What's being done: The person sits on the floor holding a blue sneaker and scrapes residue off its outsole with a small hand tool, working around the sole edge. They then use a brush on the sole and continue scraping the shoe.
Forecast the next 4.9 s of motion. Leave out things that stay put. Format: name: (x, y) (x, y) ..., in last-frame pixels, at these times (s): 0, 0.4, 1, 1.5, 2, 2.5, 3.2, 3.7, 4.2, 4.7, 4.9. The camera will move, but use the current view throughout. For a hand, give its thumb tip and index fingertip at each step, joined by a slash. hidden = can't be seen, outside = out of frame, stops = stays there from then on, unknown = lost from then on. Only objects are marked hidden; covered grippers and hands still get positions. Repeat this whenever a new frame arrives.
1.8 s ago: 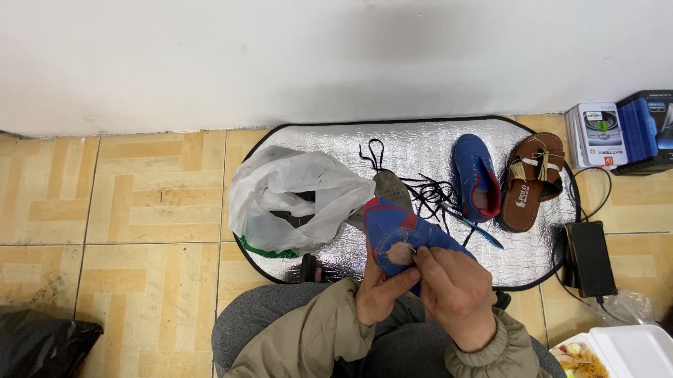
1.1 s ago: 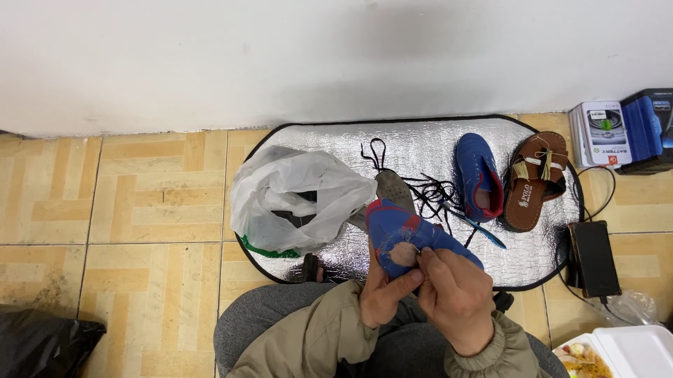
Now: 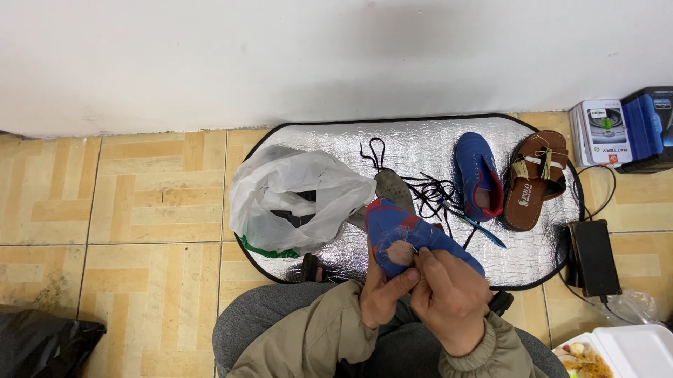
blue sneaker with exposed tan underside: (413, 238) (413, 238) (411, 239) (410, 239) (410, 239) (408, 238) (408, 242) (405, 233) (449, 249) (460, 219) (456, 209)
wooden-handled metal scraping tool: (416, 252) (416, 253) hidden hidden hidden hidden hidden (491, 273) (541, 262) (501, 275) (440, 251)
left hand: (414, 275)/(403, 232) (414, 275)/(398, 228) (416, 275)/(395, 224) (412, 275)/(395, 229) (412, 274)/(391, 224) (411, 272)/(389, 222) (407, 259)/(382, 222) (404, 257)/(400, 242) (419, 269)/(398, 216) (416, 263)/(397, 224) (418, 267)/(393, 226)
right hand: (425, 267)/(420, 253) (421, 266)/(420, 253) (427, 258)/(432, 251) (424, 257)/(426, 252) (425, 255)/(427, 249) (422, 254)/(424, 249) (450, 241)/(453, 240) (481, 235)/(475, 232) (533, 253)/(528, 255) (475, 256)/(477, 253) (442, 260)/(442, 250)

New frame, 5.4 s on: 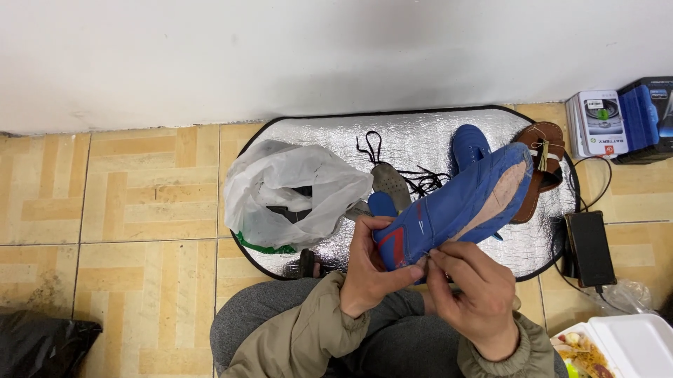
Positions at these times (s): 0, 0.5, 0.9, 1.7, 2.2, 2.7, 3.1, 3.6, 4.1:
wooden-handled metal scraping tool: (433, 259) (436, 253) (434, 255) (455, 274) (454, 273) (450, 271) (449, 276) (446, 274) (446, 271)

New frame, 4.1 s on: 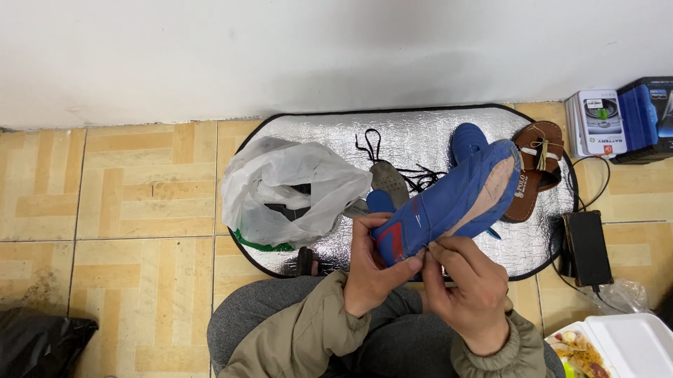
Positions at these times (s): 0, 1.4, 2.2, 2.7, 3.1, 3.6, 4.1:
right hand: (428, 257)/(431, 251) (425, 258)/(426, 251) (427, 263)/(426, 256) (428, 263)/(427, 255) (428, 260)/(431, 255) (423, 267)/(422, 260) (423, 270)/(422, 262)

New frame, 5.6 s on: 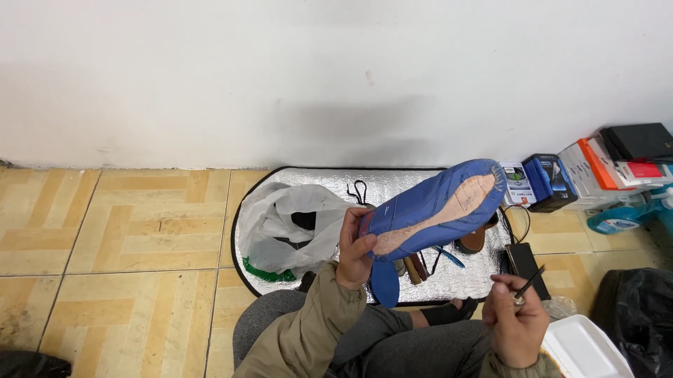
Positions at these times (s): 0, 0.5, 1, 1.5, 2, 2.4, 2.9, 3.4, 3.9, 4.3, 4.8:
blue sneaker with exposed tan underside: (433, 210) (445, 218) (421, 280) (423, 266) (422, 268) (421, 270) (425, 271) stops
wooden-handled metal scraping tool: (519, 297) (519, 219) (474, 259) (460, 263) (438, 260) (431, 267) (441, 268) stops
left hand: (372, 240)/(372, 213) (395, 275)/(391, 230) (429, 286)/(428, 247) (430, 273)/(424, 235) (432, 271)/(436, 227) (430, 278)/(438, 233) (429, 282)/(445, 230) (429, 283)/(446, 232) (431, 284)/(447, 235) stops
right hand: (500, 286)/(494, 279) (499, 204)/(491, 203) (443, 260)/(436, 241) (465, 267)/(458, 233) (441, 266)/(441, 254) (442, 284)/(436, 269) (446, 277)/(448, 267) (442, 276)/(442, 268) (441, 276)/(441, 273) stops

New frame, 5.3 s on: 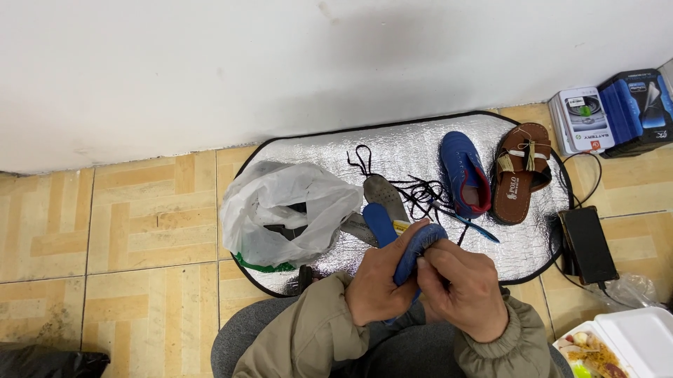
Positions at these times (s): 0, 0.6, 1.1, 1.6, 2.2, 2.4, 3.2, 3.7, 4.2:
blue sneaker with exposed tan underside: (410, 264) (409, 264) (411, 264) (410, 264) (408, 263) (409, 264) (414, 264) (388, 250) (383, 247)
wooden-handled metal scraping tool: (445, 281) (446, 282) (447, 283) (447, 279) (446, 271) (448, 278) (465, 268) (479, 268) (482, 270)
left hand: (419, 274)/(427, 222) (419, 276)/(428, 222) (419, 276)/(427, 223) (420, 276)/(425, 220) (418, 273)/(421, 219) (419, 274)/(427, 223) (417, 272)/(431, 226) (407, 263)/(431, 225) (405, 255)/(429, 222)
right hand: (421, 264)/(424, 265) (421, 263)/(424, 266) (423, 265)/(424, 265) (423, 262)/(426, 264) (426, 253)/(422, 250) (424, 265)/(425, 263) (444, 247)/(445, 245) (445, 264)/(442, 250) (444, 258)/(441, 249)

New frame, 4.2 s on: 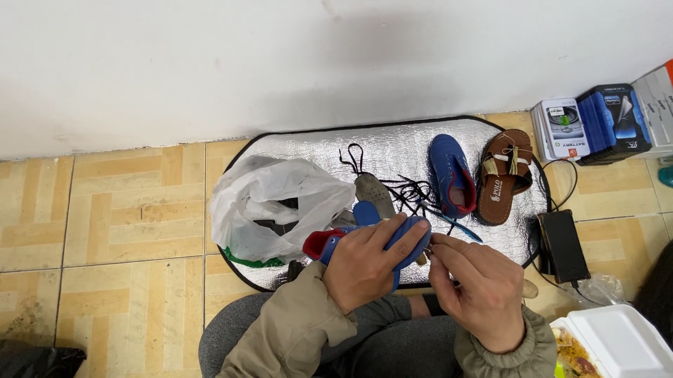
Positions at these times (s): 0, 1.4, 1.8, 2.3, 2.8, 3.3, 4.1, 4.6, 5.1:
blue sneaker with exposed tan underside: (376, 246) (372, 244) (373, 244) (374, 245) (379, 249) (378, 249) (377, 248) (382, 250) (405, 270)
wooden-handled metal scraping tool: (473, 269) (471, 267) (478, 268) (478, 266) (482, 266) (482, 267) (476, 265) (479, 265) (465, 250)
left hand: (398, 254)/(423, 222) (400, 252)/(423, 223) (400, 254)/(424, 227) (400, 254)/(426, 228) (400, 260)/(429, 231) (397, 260)/(427, 229) (398, 258)/(424, 225) (399, 262)/(428, 232) (405, 275)/(423, 230)
right hand: (437, 257)/(435, 248) (435, 257)/(433, 249) (439, 261)/(435, 251) (438, 259)/(435, 252) (443, 260)/(442, 255) (438, 260)/(438, 258) (434, 260)/(433, 252) (442, 249)/(440, 241) (444, 244)/(444, 234)

